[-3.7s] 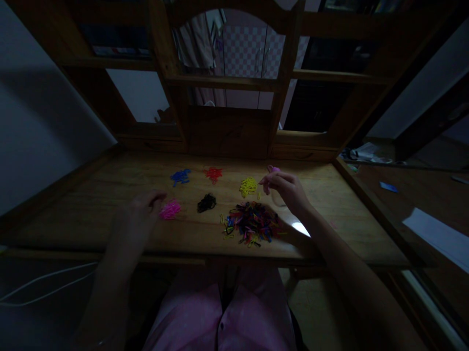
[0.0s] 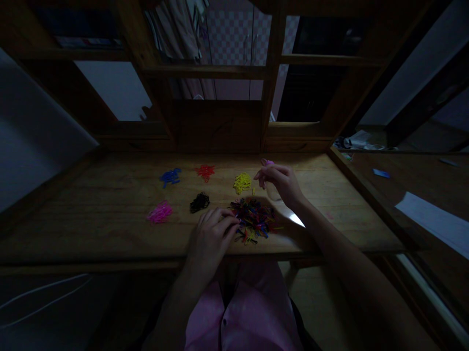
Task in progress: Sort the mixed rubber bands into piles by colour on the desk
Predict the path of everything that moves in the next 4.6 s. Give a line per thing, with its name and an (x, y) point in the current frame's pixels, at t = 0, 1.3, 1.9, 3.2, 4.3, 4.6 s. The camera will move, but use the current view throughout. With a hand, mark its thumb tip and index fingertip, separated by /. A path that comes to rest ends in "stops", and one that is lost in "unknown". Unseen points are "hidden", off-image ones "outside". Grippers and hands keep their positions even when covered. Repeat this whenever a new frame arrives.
small bunch of pink rubber bands: (237, 225) (170, 207) hidden hidden hidden hidden
left hand: (237, 225)/(239, 224) (173, 203)/(171, 202) (157, 210)/(154, 206) (235, 215)/(235, 215) (232, 214)/(238, 212) (237, 214)/(236, 212)

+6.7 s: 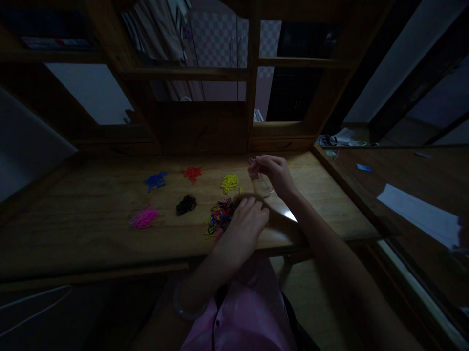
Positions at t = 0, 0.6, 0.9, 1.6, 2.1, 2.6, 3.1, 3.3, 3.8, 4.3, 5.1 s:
small bunch of pink rubber bands: hidden hidden hidden hidden hidden hidden (242, 224) (239, 226) (232, 223) (237, 224) (244, 225)
left hand: (264, 220)/(265, 223) (262, 214)/(269, 215) (213, 201)/(216, 205) (117, 220)/(124, 208) (228, 232)/(235, 226) (245, 226)/(251, 220) (243, 225)/(244, 227) (240, 226)/(240, 226) (231, 223)/(232, 227) (222, 227)/(238, 222) (245, 226)/(247, 226)

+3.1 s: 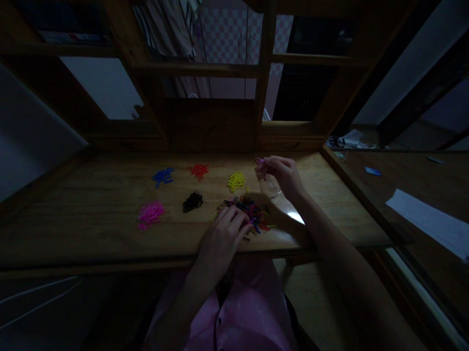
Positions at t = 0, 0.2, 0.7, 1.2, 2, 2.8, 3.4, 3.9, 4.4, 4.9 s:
small bunch of pink rubber bands: (249, 224) (246, 226) (239, 223) (243, 224) (251, 225) (244, 215) (236, 210) (223, 208) (225, 234) (225, 231)
left hand: (250, 225)/(251, 227) (247, 226)/(247, 226) (238, 222)/(239, 227) (228, 226)/(245, 221) (252, 227)/(253, 226) (245, 214)/(246, 217) (236, 209)/(236, 213) (224, 207)/(224, 209) (223, 235)/(230, 235) (226, 230)/(227, 234)
right hand: (266, 158)/(261, 170) (267, 159)/(261, 170) (266, 159)/(260, 170) (267, 159)/(261, 170) (267, 158)/(261, 169) (257, 177)/(253, 183) (262, 220)/(256, 216) (262, 216)/(258, 217) (262, 223)/(258, 219) (263, 216)/(259, 216)

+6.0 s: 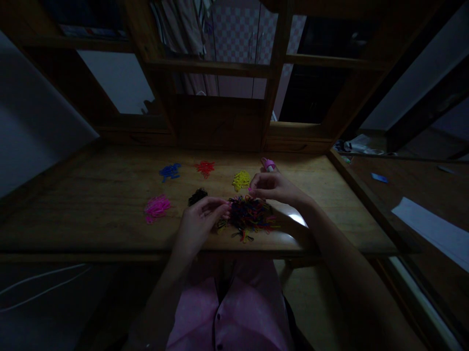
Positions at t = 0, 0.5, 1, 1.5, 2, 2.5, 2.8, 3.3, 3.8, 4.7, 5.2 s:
small bunch of pink rubber bands: (229, 204) (237, 199) (240, 200) (163, 202) hidden hidden hidden hidden hidden hidden hidden
left hand: (230, 205)/(227, 205) (238, 205)/(238, 197) (242, 203)/(242, 195) (169, 203)/(169, 199) (156, 208)/(156, 203) (235, 216)/(240, 205) (235, 211)/(240, 206) (239, 208)/(239, 208) (252, 207)/(256, 209) (245, 208)/(247, 209) (251, 212)/(254, 215)
right hand: (252, 194)/(253, 193) (244, 203)/(243, 199) (245, 205)/(250, 196) (249, 183)/(253, 187) (252, 181)/(253, 185) (259, 174)/(261, 182) (268, 166)/(270, 175) (274, 162)/(274, 171) (272, 162)/(272, 172) stops

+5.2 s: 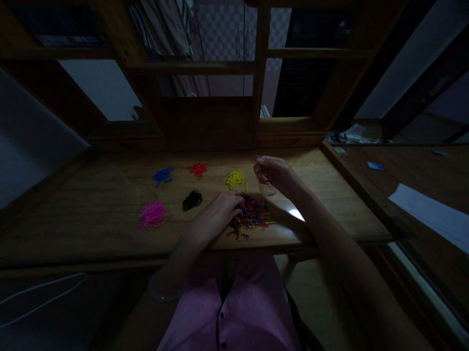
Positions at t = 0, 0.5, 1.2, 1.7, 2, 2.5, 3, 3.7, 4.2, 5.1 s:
blue rubber band: hidden (227, 198) (159, 177) hidden hidden hidden hidden hidden hidden hidden
small bunch of blue rubber bands: hidden hidden hidden hidden hidden hidden hidden (249, 198) (230, 195) (229, 197)
left hand: (244, 210)/(247, 213) (229, 199)/(229, 200) (163, 178)/(162, 176) unknown
right hand: (259, 161)/(259, 169) (258, 161)/(260, 171) (254, 167)/(256, 175) (252, 171)/(252, 178) (249, 184)/(249, 186) (266, 219)/(263, 210) (258, 204)/(252, 197) (252, 200)/(250, 196) (238, 197)/(230, 197) (230, 200)/(229, 198)

